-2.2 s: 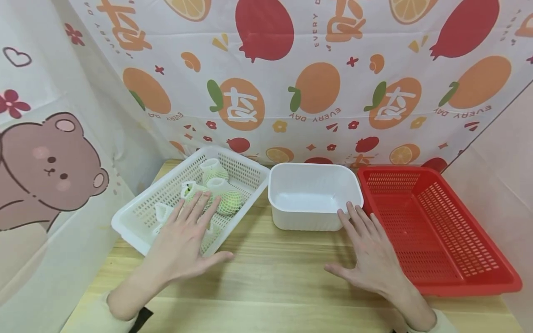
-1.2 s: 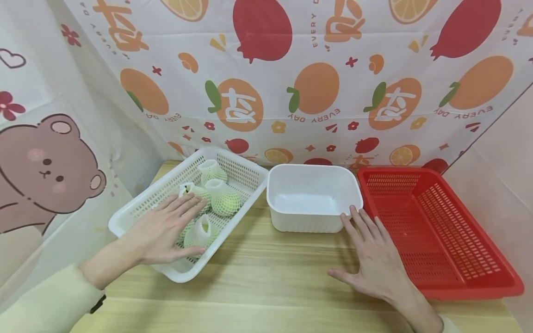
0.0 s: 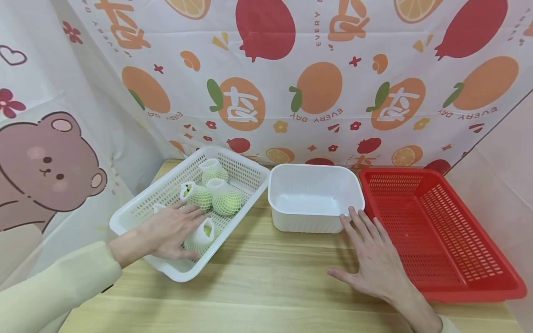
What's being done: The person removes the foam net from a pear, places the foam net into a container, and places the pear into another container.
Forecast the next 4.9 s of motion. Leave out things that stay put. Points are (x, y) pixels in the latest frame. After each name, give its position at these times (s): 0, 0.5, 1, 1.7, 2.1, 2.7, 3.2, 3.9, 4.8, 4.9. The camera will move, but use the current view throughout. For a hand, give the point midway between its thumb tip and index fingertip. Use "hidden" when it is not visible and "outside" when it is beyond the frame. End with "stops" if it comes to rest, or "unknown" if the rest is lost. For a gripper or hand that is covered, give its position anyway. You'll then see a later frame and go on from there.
green pear: (201, 237) (201, 240) (203, 240) (205, 239) (205, 240) (204, 237) (208, 229) (219, 216) (240, 240) (244, 247)
white foam net: (202, 235) (203, 238) (207, 237) (208, 236) (208, 237) (209, 234) (214, 226) (225, 215) (245, 239) (249, 245)
left hand: (190, 237) (187, 242) (190, 242) (191, 242) (191, 242) (190, 237) (189, 231) (200, 219) (223, 242) (227, 247)

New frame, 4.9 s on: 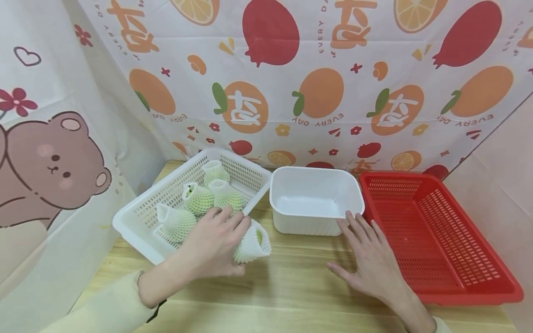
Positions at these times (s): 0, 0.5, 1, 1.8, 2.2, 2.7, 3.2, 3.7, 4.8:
green pear: (247, 246) (264, 259) (273, 268) (278, 267) (279, 266) (280, 266) (283, 262) (289, 261) (299, 256)
white foam net: (252, 244) (269, 258) (277, 266) (281, 265) (282, 265) (282, 264) (283, 263) (289, 261) (299, 256)
left hand: (230, 246) (248, 260) (259, 271) (263, 270) (264, 271) (265, 270) (266, 267) (274, 265) (282, 260)
right hand: (319, 242) (318, 243) (317, 244) (316, 244) (316, 243) (315, 245) (311, 250) (303, 255) (285, 255)

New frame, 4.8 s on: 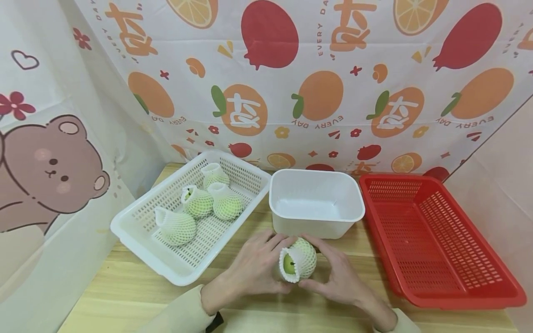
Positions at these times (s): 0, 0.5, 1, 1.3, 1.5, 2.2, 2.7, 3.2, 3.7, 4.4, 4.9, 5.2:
green pear: (299, 260) (304, 260) (307, 259) (313, 257) (316, 256) (321, 254) (319, 255) (309, 264) (305, 269) (307, 272) (304, 274) (302, 272)
white foam net: (299, 260) (303, 260) (306, 260) (311, 258) (315, 257) (311, 259) (310, 258) (303, 265) (302, 269) (306, 272) (303, 275) (301, 273)
left hand: (282, 264) (288, 265) (285, 269) (276, 267) (273, 268) (279, 274) (284, 274) (284, 267) (284, 266) (292, 267) (289, 272) (287, 272)
right hand: (285, 259) (289, 259) (294, 259) (299, 256) (303, 255) (307, 255) (310, 255) (301, 263) (297, 267) (296, 277) (293, 281) (299, 274)

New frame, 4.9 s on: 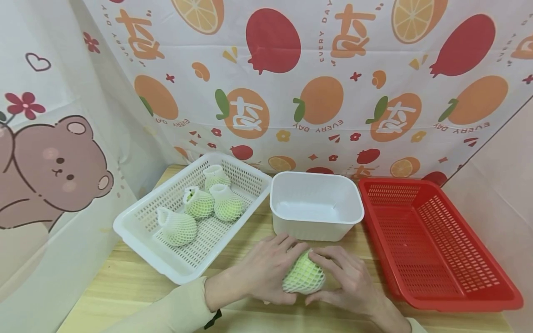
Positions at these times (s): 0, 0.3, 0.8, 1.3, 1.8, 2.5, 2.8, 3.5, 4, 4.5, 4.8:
green pear: (304, 274) (302, 272) (301, 272) (303, 270) (304, 269) (304, 266) (306, 266) (315, 260) (325, 256) (334, 257) (340, 256)
white foam net: (303, 275) (301, 273) (299, 273) (299, 271) (299, 272) (299, 271) (299, 271) (299, 264) (295, 261) (289, 257) (286, 247)
left hand: (290, 272) (287, 271) (285, 272) (286, 267) (287, 267) (286, 264) (286, 264) (281, 262) (275, 262) (268, 256) (265, 247)
right hand: (293, 281) (299, 274) (305, 262) (302, 266) (298, 268) (296, 265) (296, 267) (305, 262) (317, 258) (327, 258) (333, 259)

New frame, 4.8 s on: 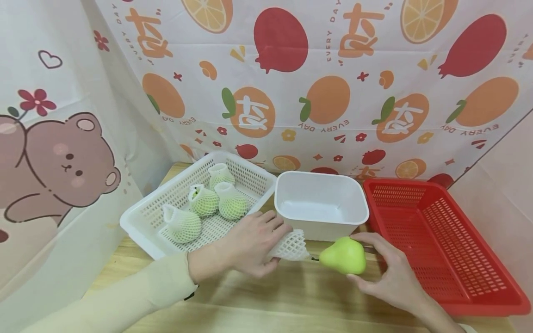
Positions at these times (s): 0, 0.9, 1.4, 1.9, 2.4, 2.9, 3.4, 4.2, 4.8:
green pear: (345, 256) (356, 263) (352, 265) (351, 266) (351, 266) (360, 260) (372, 248) (396, 222) (411, 207)
white foam net: (291, 246) (309, 224) (323, 213) (325, 197) (319, 196) (315, 213) stops
left hand: (270, 246) (288, 223) (302, 211) (305, 198) (298, 199) (292, 200) (284, 204) (273, 217) (263, 226)
right hand: (337, 259) (347, 266) (343, 268) (342, 268) (342, 270) (350, 263) (361, 252) (386, 224) (401, 207)

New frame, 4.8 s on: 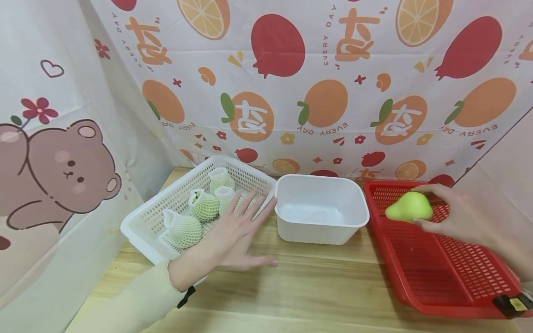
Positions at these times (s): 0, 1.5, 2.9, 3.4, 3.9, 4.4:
green pear: (411, 208) (397, 206) (393, 212) (392, 213) (395, 221) (395, 221)
left hand: (263, 230) (263, 259) (259, 260) (257, 261) stops
right hand: (401, 209) (383, 206) (379, 213) (379, 211) (378, 203) (378, 206)

